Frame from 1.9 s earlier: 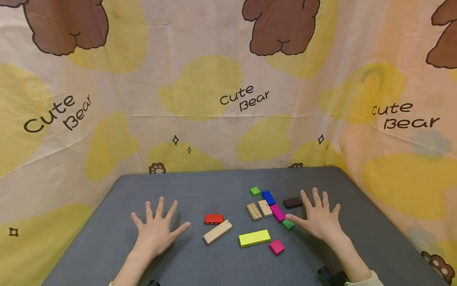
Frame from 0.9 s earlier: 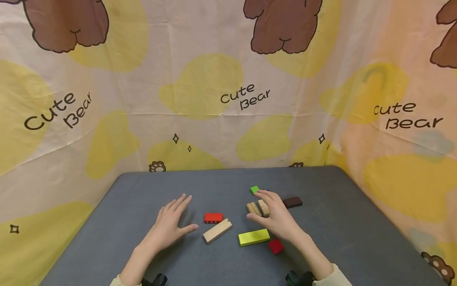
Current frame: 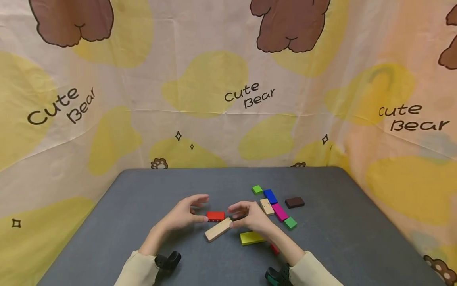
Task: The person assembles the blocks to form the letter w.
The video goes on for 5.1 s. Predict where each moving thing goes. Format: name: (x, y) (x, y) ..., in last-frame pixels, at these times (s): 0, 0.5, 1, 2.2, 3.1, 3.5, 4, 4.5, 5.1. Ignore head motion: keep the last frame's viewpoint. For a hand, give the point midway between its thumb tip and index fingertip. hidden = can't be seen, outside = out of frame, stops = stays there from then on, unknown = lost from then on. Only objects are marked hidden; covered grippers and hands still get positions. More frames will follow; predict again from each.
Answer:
right hand: (227, 218) (226, 222) (226, 223) (228, 231) (229, 240) (227, 241) (225, 243) stops

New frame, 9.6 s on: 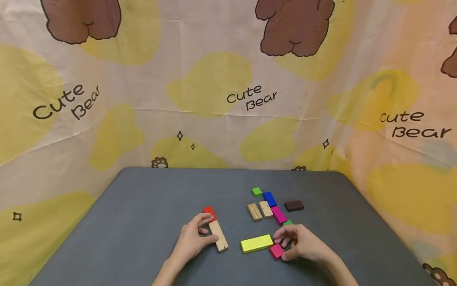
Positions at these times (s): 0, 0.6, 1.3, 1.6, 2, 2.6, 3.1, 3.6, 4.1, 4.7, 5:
pink square block: (276, 251) (274, 249) (234, 261) (233, 258) (234, 255) stops
long yellow block: (256, 243) (256, 243) (267, 242) (269, 244) (266, 241) stops
right hand: (275, 248) (274, 250) (233, 261) (233, 259) (233, 256) (233, 255) (232, 255) (232, 253) (264, 234) (275, 228) (282, 226)

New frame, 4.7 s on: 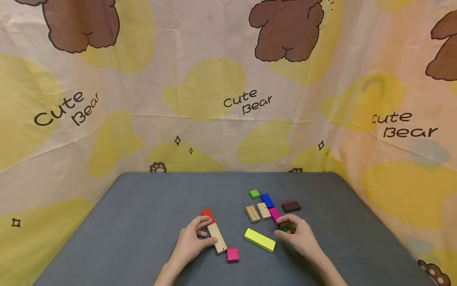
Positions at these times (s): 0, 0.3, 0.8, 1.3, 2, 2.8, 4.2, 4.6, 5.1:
magenta rectangular block: (275, 214) (275, 214) (275, 217) (274, 216) (279, 221) (278, 220) (258, 229) (246, 233) (240, 236)
right hand: (273, 228) (280, 227) (275, 227) (271, 218) (277, 222) (275, 220) (255, 230) (244, 235) (237, 237)

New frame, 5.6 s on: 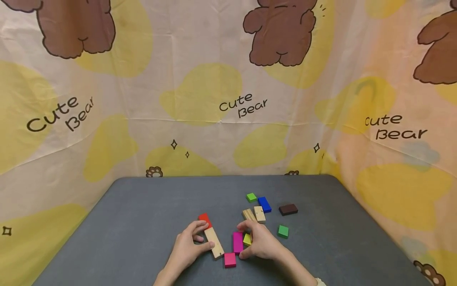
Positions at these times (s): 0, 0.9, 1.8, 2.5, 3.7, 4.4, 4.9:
right hand: (235, 243) (236, 244) (238, 239) (239, 233) (246, 217) stops

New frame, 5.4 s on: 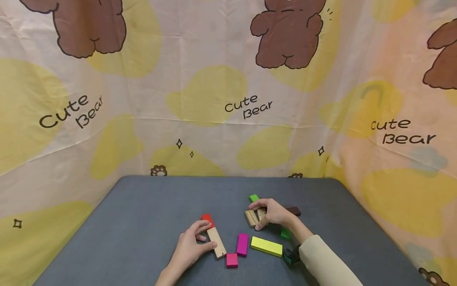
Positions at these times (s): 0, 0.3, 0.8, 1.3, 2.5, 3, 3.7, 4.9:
striped wooden block: (252, 218) (251, 217) (250, 216) (252, 213) (246, 224) (244, 224) stops
right hand: (249, 218) (248, 218) (248, 215) (249, 214) (247, 222) (243, 223) stops

